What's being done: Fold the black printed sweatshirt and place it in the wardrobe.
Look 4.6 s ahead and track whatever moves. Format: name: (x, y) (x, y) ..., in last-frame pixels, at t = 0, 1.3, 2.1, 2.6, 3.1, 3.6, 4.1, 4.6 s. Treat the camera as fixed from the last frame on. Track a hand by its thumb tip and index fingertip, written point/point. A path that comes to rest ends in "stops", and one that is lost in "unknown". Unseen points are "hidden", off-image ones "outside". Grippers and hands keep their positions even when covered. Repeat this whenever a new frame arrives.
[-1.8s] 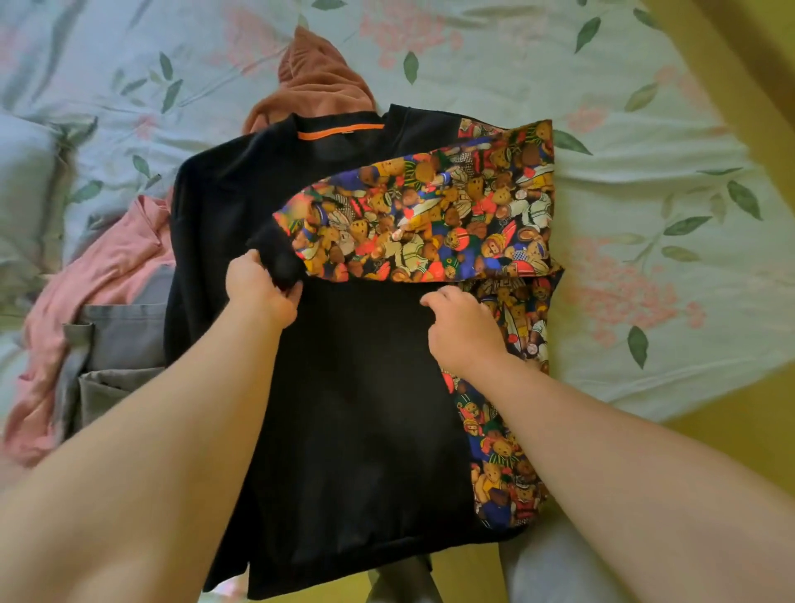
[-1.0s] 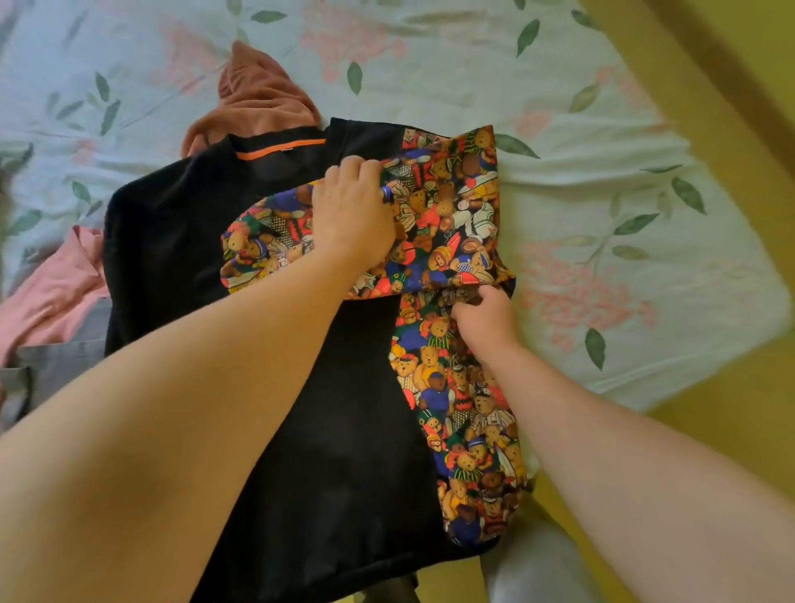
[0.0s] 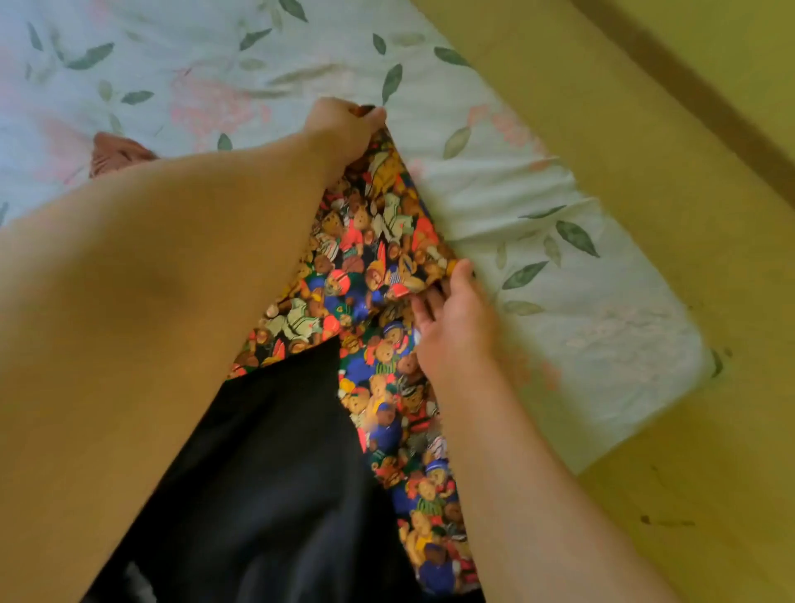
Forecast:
black printed sweatshirt: (298, 379) (270, 425) (268, 409) (266, 404) (277, 402) (261, 405) (280, 407) (290, 399)
left hand: (384, 109)/(373, 132) (185, 324)/(181, 324) (133, 352)/(130, 365) (9, 427)/(8, 411) (1, 406)/(10, 377) (253, 520)/(260, 500) outside outside
right hand: (457, 264)/(437, 265) (215, 377)/(227, 375) (151, 393)/(159, 392) (155, 404)/(160, 401) (136, 406)/(148, 406) (349, 455)/(348, 458) (525, 516)/(546, 498) (561, 523)/(571, 523)

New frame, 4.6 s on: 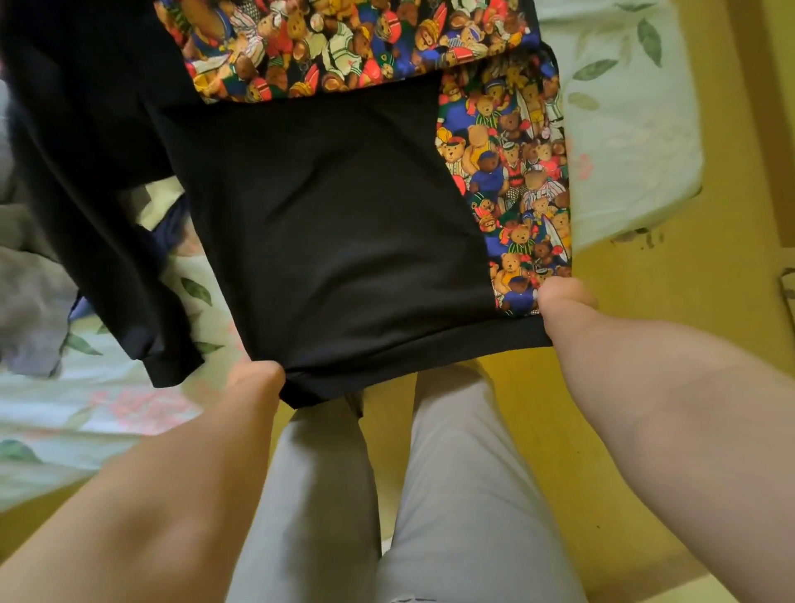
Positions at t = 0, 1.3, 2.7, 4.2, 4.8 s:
black printed sweatshirt: (342, 149) (276, 164) (356, 145) (374, 138) (380, 124)
left hand: (268, 377)/(261, 371) (108, 152)/(121, 187) (230, 183)/(202, 137) (412, 61)/outside outside
right hand: (555, 285)/(556, 292) (164, 267)/(175, 216) outside outside outside

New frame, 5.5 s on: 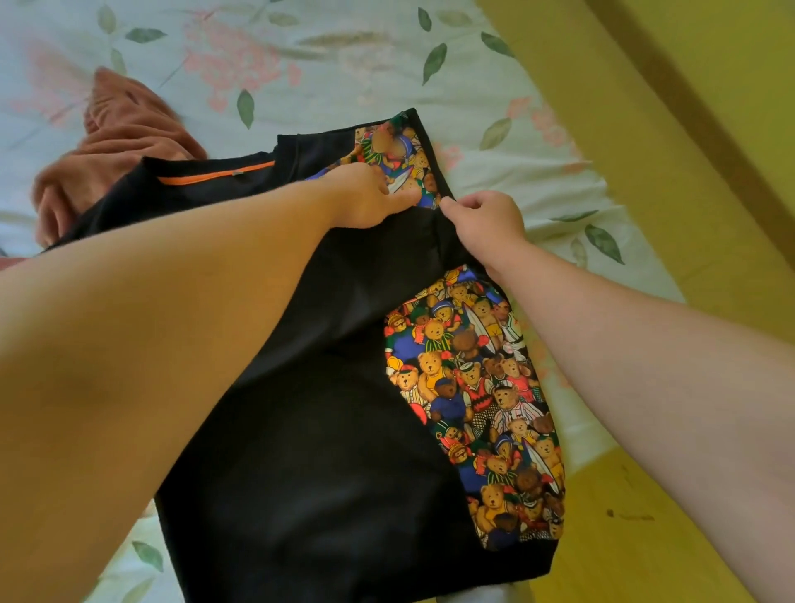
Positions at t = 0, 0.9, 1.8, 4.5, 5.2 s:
black printed sweatshirt: (329, 367) (332, 364) (332, 361) (239, 244) (318, 401)
left hand: (417, 190)/(371, 217) (404, 203)/(394, 199) (407, 198)/(411, 175) outside (135, 506)/(157, 478)
right hand: (444, 197)/(448, 217) (426, 200)/(427, 203) (441, 195)/(455, 198) outside (486, 373)/(492, 380)

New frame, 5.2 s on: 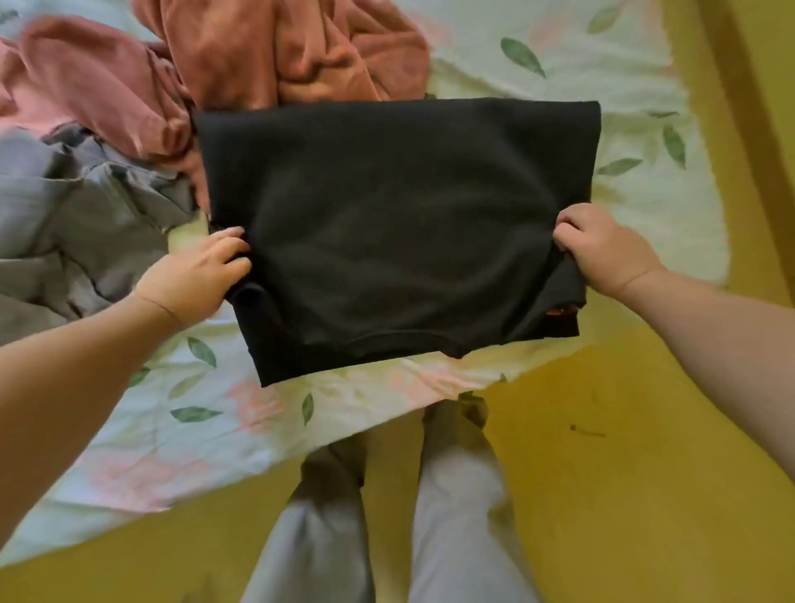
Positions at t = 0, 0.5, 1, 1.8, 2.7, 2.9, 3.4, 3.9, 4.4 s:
black printed sweatshirt: (400, 230) (404, 230) (407, 231) (408, 233) (433, 267) (432, 264) (439, 263) (439, 257) (437, 248)
left hand: (207, 297)/(231, 276) (223, 322)/(242, 303) (231, 330)/(250, 305) (252, 271)/(230, 305) (227, 224)/(226, 246) (227, 188)/(227, 223) (243, 182)/(254, 193) (224, 185)/(235, 181) (204, 191)/(215, 197)
right hand: (556, 231)/(556, 241) (567, 211)/(570, 220) (570, 215)/(574, 221) (562, 211)/(585, 246) (584, 219)/(618, 178) (590, 148)/(623, 147) (587, 102)/(572, 125) (596, 98)/(589, 98) (601, 85)/(579, 99)

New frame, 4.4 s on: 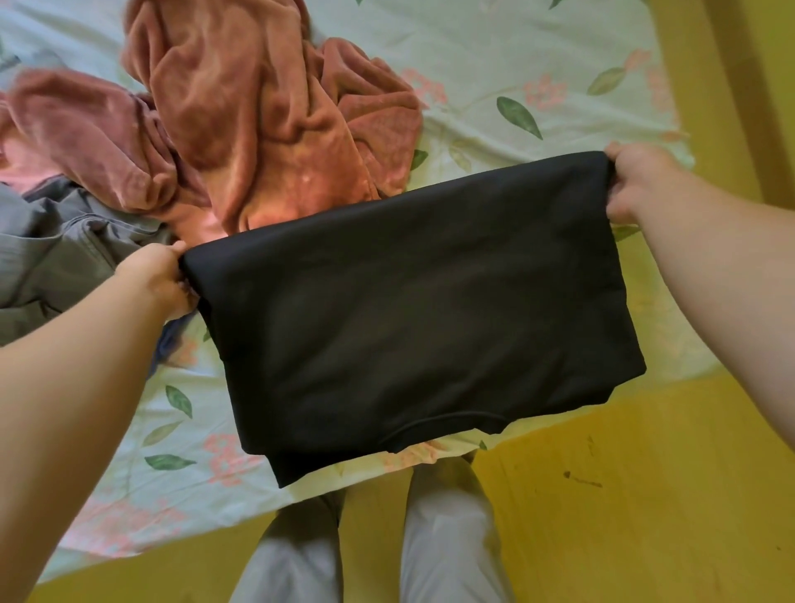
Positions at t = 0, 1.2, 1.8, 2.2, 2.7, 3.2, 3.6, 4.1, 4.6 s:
black printed sweatshirt: (420, 311) (416, 301) (412, 310) (412, 309) (413, 313) (430, 381) (428, 390) (427, 365) (444, 369)
left hand: (187, 244)/(196, 252) (212, 252)/(200, 237) (233, 266)/(229, 220) (235, 278)/(222, 253) (205, 268)/(195, 244) (241, 470)/(263, 456) (347, 467)/(328, 441) (399, 374)/(381, 328) (429, 368)/(419, 313)
right hand: (599, 153)/(576, 164) (585, 154)/(579, 124) (565, 177)/(548, 157) (565, 177)/(548, 163) (623, 198)/(615, 182) (626, 405)/(604, 388) (537, 408)/(549, 407) (438, 356)/(452, 313) (600, 295)/(592, 294)

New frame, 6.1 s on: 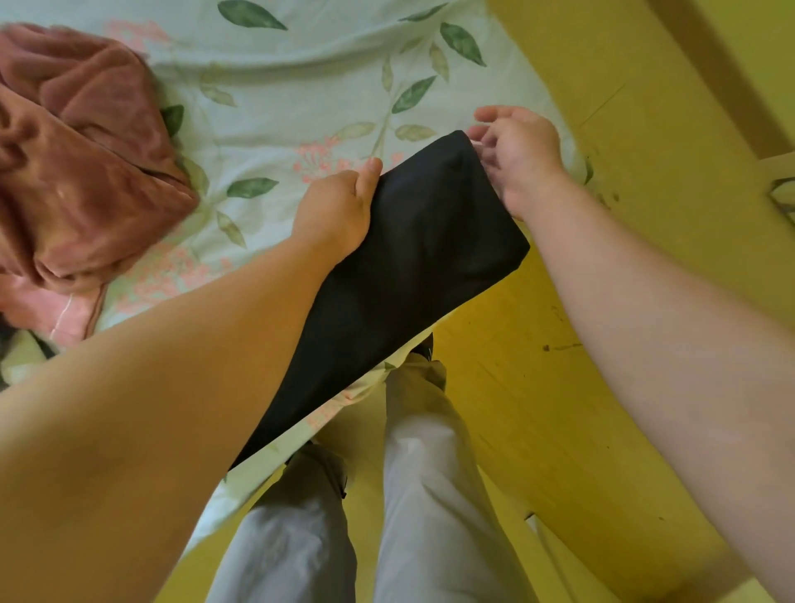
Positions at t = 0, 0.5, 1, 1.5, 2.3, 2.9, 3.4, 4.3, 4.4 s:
black printed sweatshirt: (335, 311) (319, 300) (307, 322) (299, 324) outside outside outside outside outside
left hand: (372, 159)/(359, 208) (335, 267)/(299, 226) (323, 325)/(280, 289) (268, 293)/(242, 273) outside/(104, 524) outside outside outside outside
right hand: (486, 142)/(473, 123) (426, 165)/(444, 140) (443, 138)/(476, 173) (425, 222)/(463, 197) outside/(83, 397) outside outside unknown

